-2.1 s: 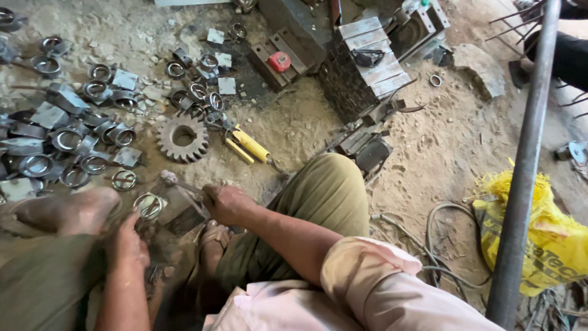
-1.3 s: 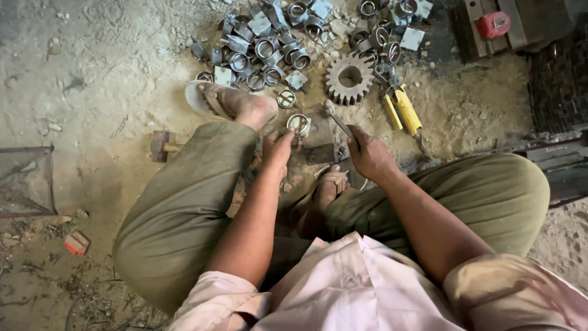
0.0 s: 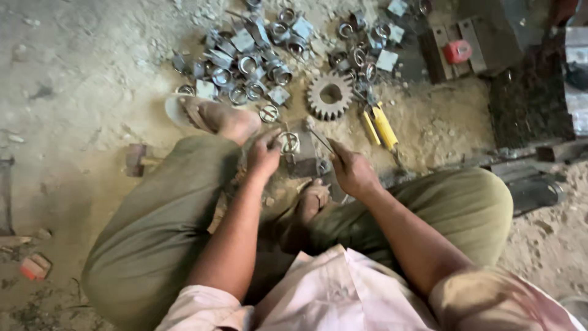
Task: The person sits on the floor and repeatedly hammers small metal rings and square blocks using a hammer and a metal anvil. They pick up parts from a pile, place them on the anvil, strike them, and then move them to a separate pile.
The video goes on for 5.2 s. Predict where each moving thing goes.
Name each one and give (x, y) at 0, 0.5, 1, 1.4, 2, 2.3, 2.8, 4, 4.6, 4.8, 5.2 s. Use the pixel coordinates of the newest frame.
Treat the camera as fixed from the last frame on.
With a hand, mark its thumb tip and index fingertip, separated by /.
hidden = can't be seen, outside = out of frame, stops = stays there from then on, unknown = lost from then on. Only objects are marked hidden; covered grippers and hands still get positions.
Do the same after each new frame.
small ball-peen hammer: (327, 145) (334, 140) (330, 138) (331, 140) (332, 141) (320, 148) (318, 145) (329, 165) stops
metal ring bracket with square plate: (288, 143) (291, 139) (290, 135) (290, 135) (284, 132) (283, 133) (276, 131) (320, 166) (367, 63) stops
left hand: (280, 141)/(278, 130) (287, 144)/(287, 146) (286, 143)/(286, 145) (276, 127)/(258, 119) (282, 138)/(269, 130) (286, 138)/(280, 135) (271, 135)/(268, 130) (313, 161)/(318, 149) (264, 130)/(263, 125) (259, 134)/(258, 129) (260, 136)/(259, 131)
right hand: (333, 157)/(330, 140) (337, 153)/(337, 136) (333, 154)/(332, 135) (335, 152)/(335, 138) (332, 150)/(333, 136) (323, 159)/(322, 142) (324, 157)/(321, 141) (319, 167)/(321, 165) (321, 111)/(325, 116) (300, 104)/(304, 105) (272, 126)/(267, 119)

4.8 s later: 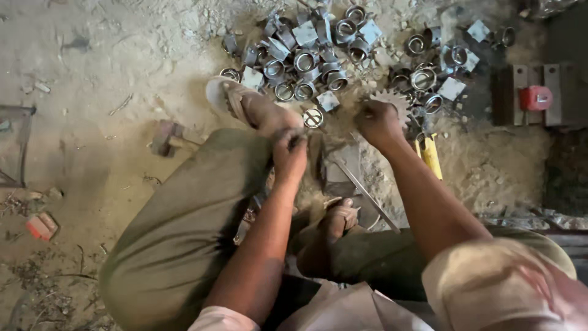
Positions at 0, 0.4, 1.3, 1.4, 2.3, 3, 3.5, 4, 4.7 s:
small ball-peen hammer: (362, 188) (362, 188) (362, 188) (362, 188) (394, 165) (384, 174) (387, 173) (374, 174) (385, 167)
metal ring bracket with square plate and pin: (312, 119) (310, 114) (345, 129) (348, 135) (345, 167) (339, 165) (340, 163) (335, 155) (335, 151)
left hand: (304, 139)/(303, 133) (302, 140)/(302, 133) (343, 131)/(341, 115) (343, 136)/(344, 118) (345, 175)/(337, 152) (332, 163)/(327, 156) (333, 158)/(328, 154) (327, 153)/(324, 151) (330, 153)/(321, 147)
right hand: (357, 116)/(360, 117) (314, 127)/(309, 117) (371, 147)/(370, 137) (371, 173)/(379, 158) (399, 186)/(403, 192) (388, 198)/(390, 198) (386, 195)/(394, 198) (377, 190)/(383, 192) (383, 188)/(388, 190)

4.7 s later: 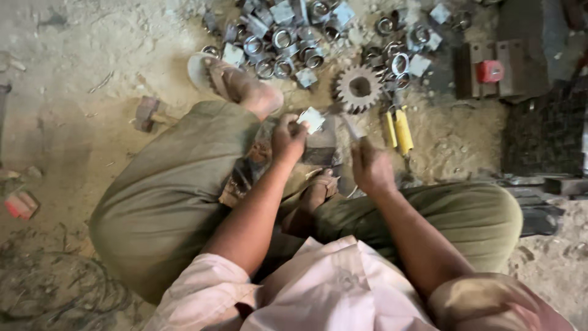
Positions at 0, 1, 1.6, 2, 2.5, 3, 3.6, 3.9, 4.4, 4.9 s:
small ball-peen hammer: (356, 135) (353, 143) (360, 147) (345, 148) (342, 145) (351, 142) (353, 143) (352, 145) (354, 141) (337, 139)
metal ring bracket with square plate and pin: (311, 120) (313, 121) (310, 119) (307, 126) (306, 123) (311, 122) (303, 117) (294, 119) (293, 127) (295, 125)
left hand: (307, 124)/(298, 120) (307, 126)/(297, 120) (308, 122)/(300, 123) (303, 124)/(292, 131) (301, 122)/(292, 131) (307, 139)/(306, 106) (302, 128)/(297, 111) (288, 116)/(293, 116) (285, 117)/(288, 121) (291, 117)/(290, 123)
right hand: (354, 148)/(358, 151) (355, 158)/(360, 159) (365, 156)/(367, 152) (347, 152)/(354, 152) (346, 154)/(350, 152) (352, 154)/(358, 157) (351, 154)/(359, 157) (351, 153)/(358, 157) (352, 149)/(353, 142) (341, 149)/(341, 136)

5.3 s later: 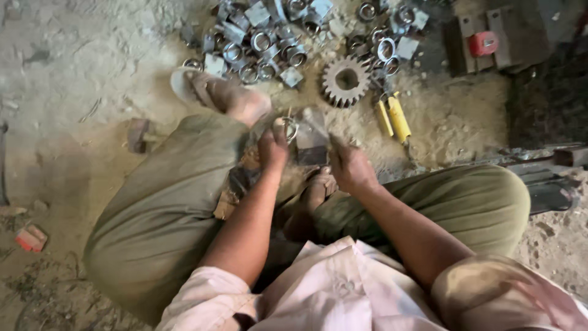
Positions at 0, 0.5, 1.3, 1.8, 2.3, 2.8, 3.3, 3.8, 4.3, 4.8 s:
small ball-peen hammer: (327, 137) (336, 134) (338, 131) (338, 132) (335, 127) (328, 136) (342, 126) (338, 127) (337, 128) (335, 132)
metal ring bracket with square plate and pin: (287, 130) (288, 129) (297, 121) (295, 121) (294, 121) (292, 122) (296, 122) stops
left hand: (280, 121)/(283, 130) (276, 121)/(283, 125) (284, 122)/(280, 115) (288, 123)/(288, 122) (289, 124)/(286, 123) (290, 125)/(286, 127) (288, 122)/(284, 122) (293, 121)/(276, 109) (296, 119)/(285, 110) (292, 120)/(282, 108)
right hand: (330, 149)/(329, 137) (339, 142)/(340, 133) (342, 141)/(343, 131) (342, 141)/(343, 132) (337, 142)/(338, 130) (336, 142)/(336, 131) (345, 136)/(346, 130) (342, 138)/(344, 129) (339, 141)/(339, 131) (338, 143)/(340, 133)

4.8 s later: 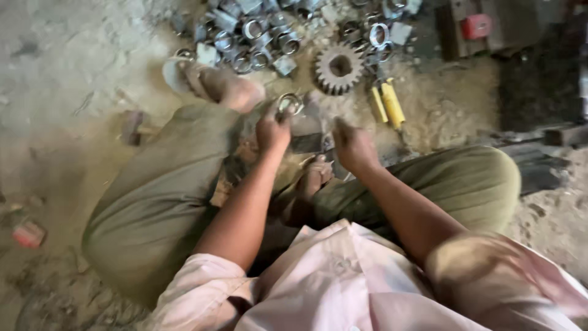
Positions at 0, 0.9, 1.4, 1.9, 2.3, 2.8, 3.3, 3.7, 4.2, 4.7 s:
small ball-peen hammer: (331, 120) (330, 123) (324, 129) (326, 129) (333, 149) stops
metal ring bracket with square plate and pin: (289, 105) (285, 111) (282, 113) (262, 91) (308, 109) (353, 99) (366, 72) (371, 73) stops
metal ring bracket: (288, 44) (288, 44) (288, 44) (288, 44) (288, 44) (288, 44) (288, 44) (288, 44) (285, 52) (305, 86)
left hand: (287, 109)/(277, 97) (283, 112)/(276, 104) (285, 111)/(280, 114) (257, 89)/(258, 90) (300, 105)/(298, 98) (316, 126)/(313, 111) (308, 132)/(305, 120) (308, 129)/(305, 121) (307, 129)/(305, 116) (306, 103)/(301, 87)
right hand: (334, 131)/(336, 121) (334, 130)/(337, 130) (328, 131)/(330, 130) (336, 142)/(332, 120) (340, 119)/(345, 106) (360, 90)/(357, 95) (349, 84)/(348, 86) (306, 60)/(311, 49) (298, 63)/(303, 54) (317, 97)/(324, 96)

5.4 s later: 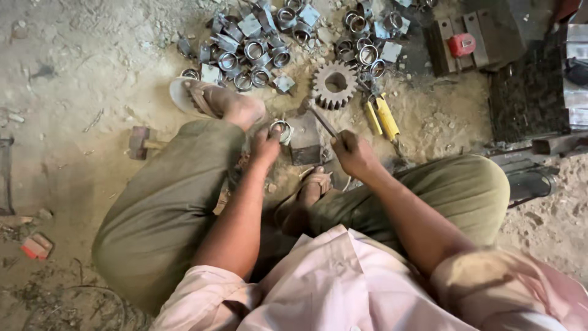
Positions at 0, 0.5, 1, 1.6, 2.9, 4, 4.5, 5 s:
small ball-peen hammer: (331, 129) (321, 140) (329, 130) (325, 138) (324, 138) (329, 130) (328, 134) (325, 135)
left hand: (278, 126)/(276, 127) (280, 125)/(278, 121) (278, 127)/(273, 132) (285, 130)/(276, 123) (290, 123)/(280, 121) stops

